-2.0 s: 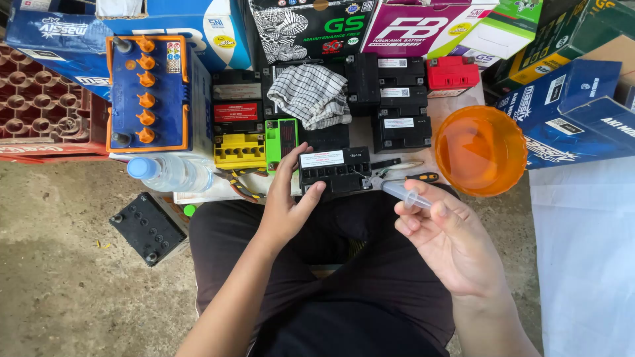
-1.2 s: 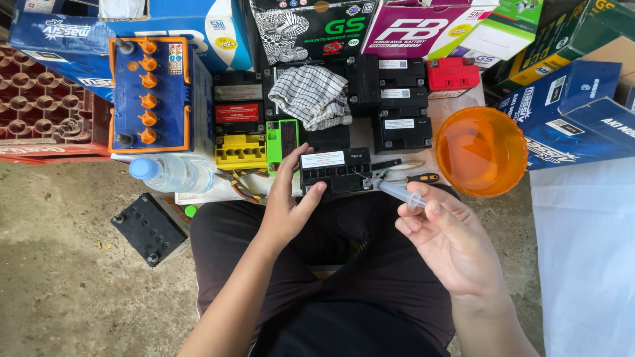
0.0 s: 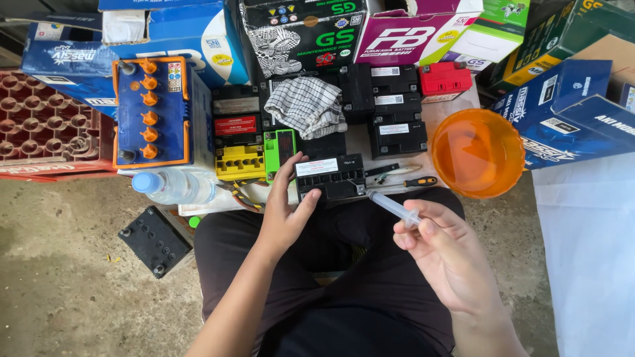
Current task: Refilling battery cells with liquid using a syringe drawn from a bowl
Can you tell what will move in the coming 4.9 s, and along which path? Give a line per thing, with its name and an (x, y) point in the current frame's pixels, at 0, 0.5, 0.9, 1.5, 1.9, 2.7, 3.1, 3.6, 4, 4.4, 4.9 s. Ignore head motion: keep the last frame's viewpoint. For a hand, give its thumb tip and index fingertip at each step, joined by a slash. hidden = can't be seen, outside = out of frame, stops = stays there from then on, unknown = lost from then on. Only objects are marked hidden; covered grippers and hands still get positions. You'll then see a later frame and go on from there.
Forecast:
clear plastic syringe with needle: (396, 209) (455, 195) (467, 199) stops
left hand: (317, 194)/(301, 155) (312, 197)/(292, 158) (413, 288)/(421, 265) (451, 212)/(443, 208) (468, 194)/(464, 210) (462, 189)/(467, 199) (463, 186)/(458, 199) (461, 185)/(463, 196) (458, 184)/(458, 195) stops
right hand: (425, 225)/(410, 206) (448, 218)/(461, 200) (461, 210)/(471, 212) (466, 212)/(467, 214) (475, 209)/(473, 206) (471, 210)/(472, 204) (470, 212)/(471, 204) (470, 220)/(474, 205) (469, 222)/(472, 206) stops

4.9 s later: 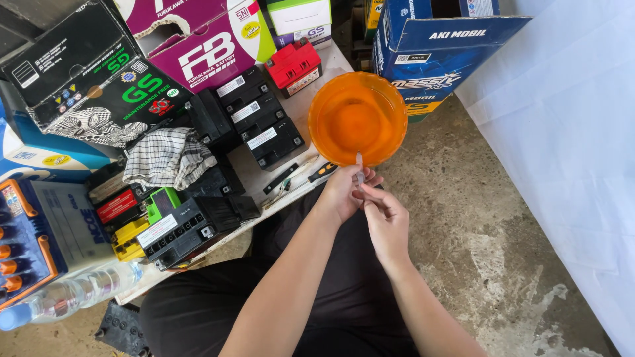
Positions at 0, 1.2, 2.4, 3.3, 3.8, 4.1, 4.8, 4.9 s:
clear plastic syringe with needle: (360, 173) (360, 177) (359, 176) (359, 177) (359, 175) (359, 172) (330, 196) (323, 202)
left hand: (357, 160)/(364, 170) (357, 159)/(364, 169) (357, 159)/(364, 170) (355, 158)/(364, 171) (357, 159)/(372, 169) (355, 172)/(371, 165) (332, 222)/(322, 193) (324, 232)/(309, 200)
right hand: (364, 203)/(359, 184) (366, 212)/(359, 189) (366, 219)/(357, 196) (366, 217)/(359, 198) (359, 216)/(358, 208) (358, 218)/(356, 213) (322, 254)/(324, 211) (317, 261)/(310, 218)

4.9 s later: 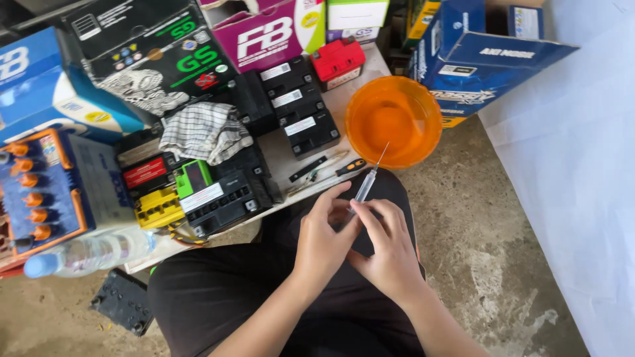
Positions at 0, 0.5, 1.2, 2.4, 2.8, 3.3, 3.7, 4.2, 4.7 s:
clear plastic syringe with needle: (363, 190) (324, 217) (290, 254) (275, 238) (273, 236) (271, 233) (274, 229) (279, 226) (282, 219)
left hand: (362, 220)/(348, 187) (327, 269)/(295, 215) (238, 224)/(205, 187) (232, 217)/(204, 188) stops
right hand: (347, 247)/(353, 204) (325, 272)/(317, 221) (319, 309)/(293, 238) (313, 262)/(277, 220) (309, 260)/(275, 218) (307, 258)/(276, 215) (308, 249)/(277, 211) (318, 241)/(281, 210) (327, 226)/(284, 204)

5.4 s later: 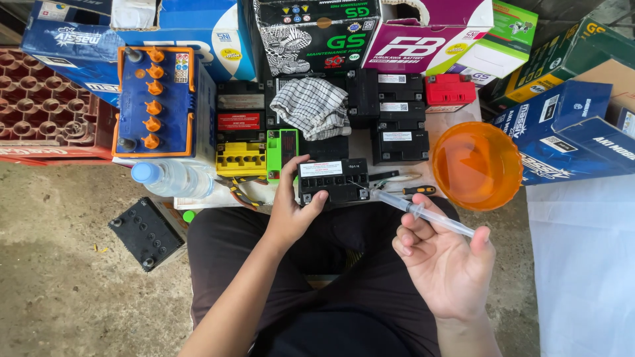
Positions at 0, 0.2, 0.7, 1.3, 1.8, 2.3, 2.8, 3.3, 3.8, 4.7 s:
clear plastic syringe with needle: (418, 210) (417, 210) (418, 211) (416, 211) (418, 211) (416, 210) (416, 210) (413, 212) (422, 220) (396, 247)
left hand: (325, 195)/(306, 157) (325, 195)/(307, 157) (326, 195)/(307, 157) (325, 195)/(307, 157) (326, 195)/(307, 157) (325, 195)/(306, 156) (326, 195)/(307, 157) (326, 195)/(307, 157) (325, 195)/(300, 153) (368, 243)/(401, 243)
right hand: (488, 227)/(417, 199) (487, 227)/(417, 199) (487, 227)/(417, 199) (486, 228)/(416, 200) (487, 228)/(417, 199) (486, 227)/(417, 199) (484, 228)/(417, 200) (477, 231)/(412, 202) (489, 247)/(421, 207) (433, 297)/(399, 235)

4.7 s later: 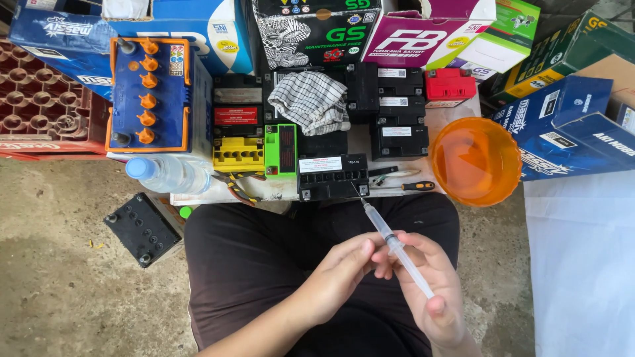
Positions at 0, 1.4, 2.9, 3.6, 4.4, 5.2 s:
clear plastic syringe with needle: (396, 246) (396, 223) (401, 225) (395, 224) (394, 216) (395, 216)
left hand: (368, 242)/(401, 242) (377, 212)/(407, 222) (319, 197)/(305, 152) stops
right hand: (434, 298)/(400, 234) (449, 260)/(406, 206) (452, 259)/(398, 208) (444, 256)/(393, 210) (445, 241)/(391, 203) (446, 240)/(392, 203)

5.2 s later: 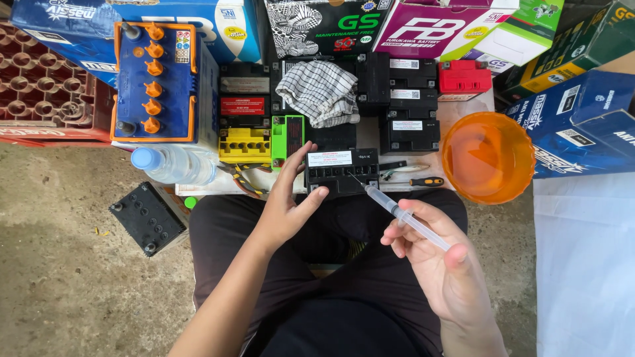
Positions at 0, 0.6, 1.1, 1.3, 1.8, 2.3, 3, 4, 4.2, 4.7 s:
clear plastic syringe with needle: (405, 217) (403, 210) (400, 213) (399, 214) (399, 193) (383, 181) stops
right hand: (460, 244)/(402, 203) (461, 236)/(399, 198) (450, 238)/(396, 201) (447, 241)/(394, 202) (453, 206)/(401, 177) (423, 177)/(380, 172) (421, 181)/(380, 172) (418, 182)/(379, 172) stops

